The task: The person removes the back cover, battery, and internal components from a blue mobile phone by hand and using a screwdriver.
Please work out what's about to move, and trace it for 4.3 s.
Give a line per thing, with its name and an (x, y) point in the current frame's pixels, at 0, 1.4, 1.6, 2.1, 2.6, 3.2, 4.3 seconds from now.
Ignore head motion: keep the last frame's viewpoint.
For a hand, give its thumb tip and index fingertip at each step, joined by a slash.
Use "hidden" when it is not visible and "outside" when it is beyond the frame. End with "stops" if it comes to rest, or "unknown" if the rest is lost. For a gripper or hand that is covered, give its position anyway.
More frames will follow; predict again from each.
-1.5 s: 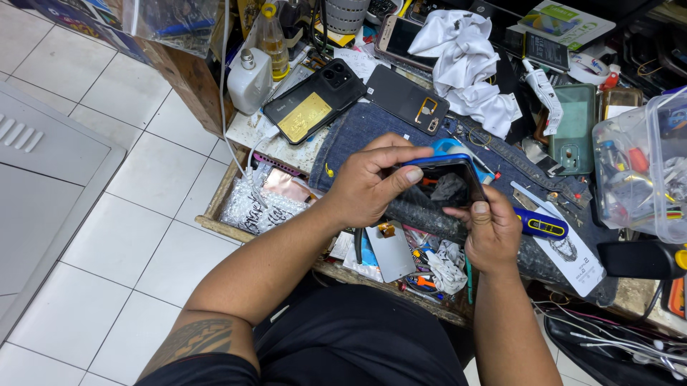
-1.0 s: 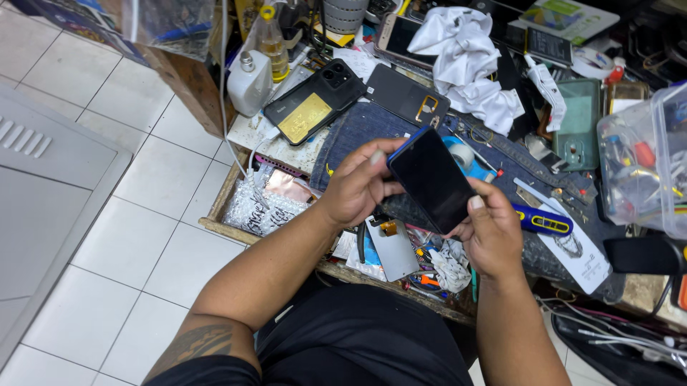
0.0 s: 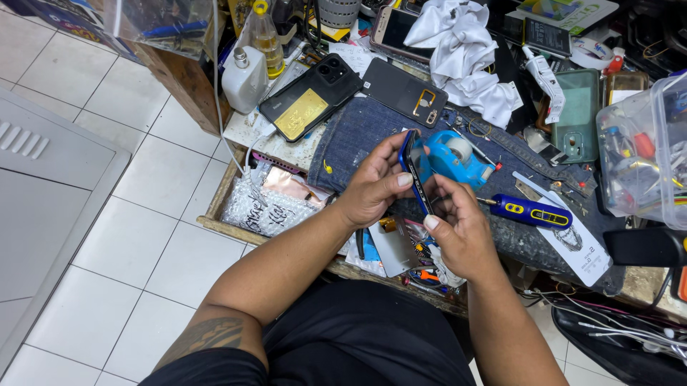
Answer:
blue mobile phone: (419, 177) (430, 182) (433, 187) (450, 176) (453, 180) (432, 162) (434, 181)
left hand: (407, 176)/(414, 135) (435, 189)/(430, 135) (438, 209)/(444, 140) (442, 214)/(482, 140) (447, 219)/(485, 145) (417, 182)/(439, 111) (401, 194)/(430, 125)
right hand: (428, 219)/(435, 180) (436, 225)/(437, 177) (434, 236)/(441, 175) (414, 217)/(448, 153) (424, 219)/(453, 160) (435, 211)/(475, 154) (415, 218)/(440, 168)

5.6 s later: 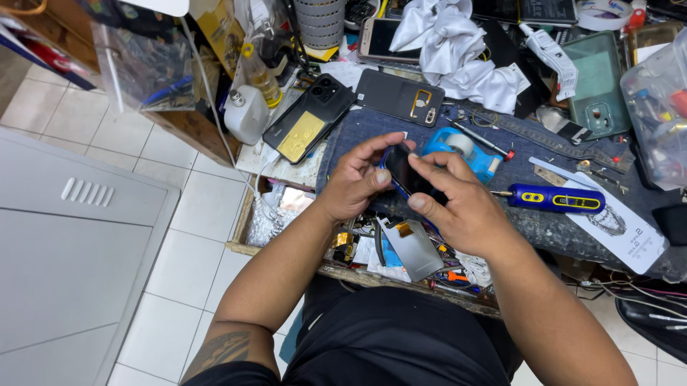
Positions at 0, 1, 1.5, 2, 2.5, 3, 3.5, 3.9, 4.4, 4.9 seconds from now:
blue mobile phone: (408, 178) (411, 174) (405, 179) (400, 167) (402, 166) (396, 183) (408, 185) (418, 187) (421, 191) (413, 190)
left hand: (388, 174)/(401, 133) (385, 162)/(390, 148) (383, 178)/(387, 169) (368, 120)/(371, 125) (366, 122)/(371, 126) (355, 152)/(370, 139) (374, 182)/(371, 159) (387, 182)/(390, 167) (387, 185)/(393, 169) (388, 186)/(395, 175)
right hand: (411, 202)/(415, 160) (433, 187)/(441, 178) (428, 196)/(436, 187) (443, 184)/(433, 175) (452, 173)/(438, 175) (437, 208)/(439, 186) (443, 205)/(453, 195) (447, 203)/(455, 189) (445, 208)/(453, 187) (418, 197)/(421, 185)

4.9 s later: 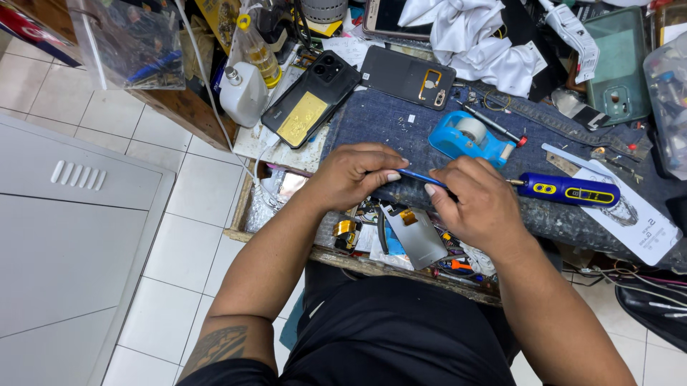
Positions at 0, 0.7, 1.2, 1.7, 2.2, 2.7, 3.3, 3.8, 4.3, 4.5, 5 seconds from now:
blue mobile phone: (423, 181) (409, 167) (423, 186) (454, 185) (450, 180) (454, 175) (452, 176) (475, 158) (471, 151) (424, 148) (423, 158)
left hand: (397, 176)/(404, 165) (385, 166)/(392, 142) (399, 180)/(413, 150) (425, 184)/(439, 151) (429, 172)/(430, 141) (426, 188)/(437, 153) (426, 195)/(442, 164) (443, 209)/(441, 200) (437, 200)/(432, 166) (427, 159)/(428, 134) (416, 164)/(429, 139)
right hand: (428, 189)/(432, 177) (430, 180)/(432, 165) (455, 187)/(459, 172) (473, 181)/(459, 174) (470, 191)/(472, 175) (475, 185)/(470, 172) (470, 177)/(457, 168) (492, 173)/(489, 161) (485, 169)/(491, 156) (448, 163)/(469, 144) (439, 171)/(450, 146)

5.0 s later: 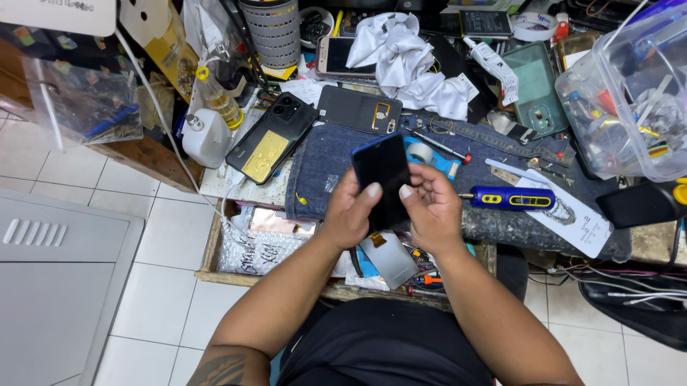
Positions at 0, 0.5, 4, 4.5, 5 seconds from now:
blue mobile phone: (384, 180) (374, 242) hidden hidden hidden
left hand: (377, 186)/(387, 162) (333, 217)/(364, 188) (368, 136)/(368, 144) (367, 134)/(367, 137) (363, 134)/(364, 126)
right hand: (401, 190)/(408, 167) (381, 269)/(386, 224) unknown

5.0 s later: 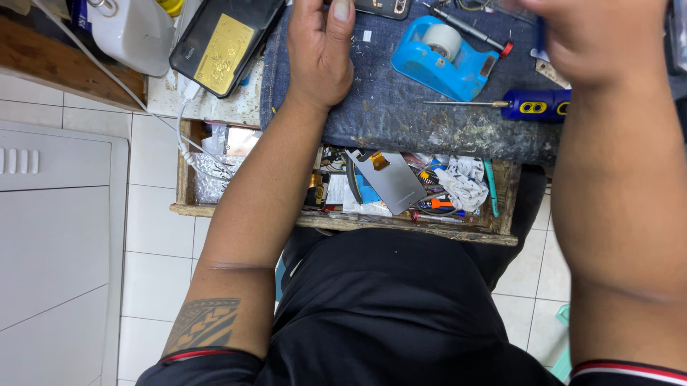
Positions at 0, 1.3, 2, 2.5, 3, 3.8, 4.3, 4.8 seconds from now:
blue mobile phone: hidden (460, 140) (446, 113) (421, 72) (442, 77) (442, 117) (442, 127) (442, 128)
left hand: (346, 5)/outside (424, 106)/(431, 107) (403, 107)/(414, 94) (414, 103)/(413, 93) (433, 108)/(433, 98) (404, 131)/(399, 101) (407, 126)/(405, 115) (401, 129)/(403, 112)
right hand: outside (509, 135)/(428, 127) (467, 138)/(461, 105) unknown

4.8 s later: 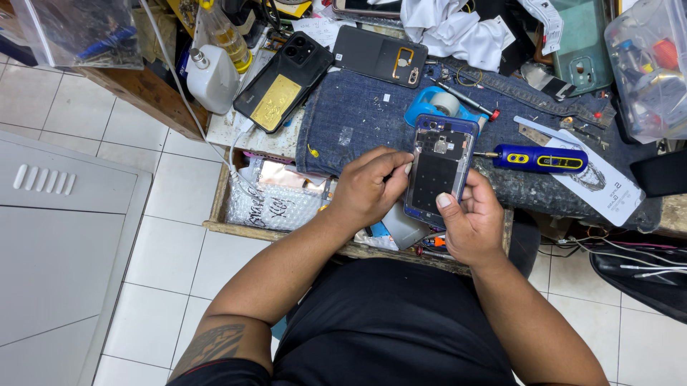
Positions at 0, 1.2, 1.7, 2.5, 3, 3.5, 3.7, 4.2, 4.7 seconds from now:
blue mobile phone: (439, 172) (455, 169) (423, 178) (409, 209) (408, 211) stops
small strip of clear tape: hidden (404, 157) (394, 168) (376, 188) (384, 199) (377, 191) (379, 192) (382, 194) (377, 187)
left hand: (408, 169)/(410, 157) (399, 160)/(402, 157) (394, 176)/(402, 134) (383, 188)/(438, 184) (386, 195)/(436, 185) (381, 190)/(433, 194) (383, 192)/(435, 196) (387, 196)/(438, 195) (382, 187)/(439, 197)
right hand: (441, 197)/(447, 168) (464, 189)/(461, 165) (441, 195)/(436, 170) (430, 212)/(442, 193) (428, 213)/(440, 196) (432, 215)/(434, 197) (432, 215)/(434, 199) (434, 218)/(435, 208) (433, 218)/(436, 204)

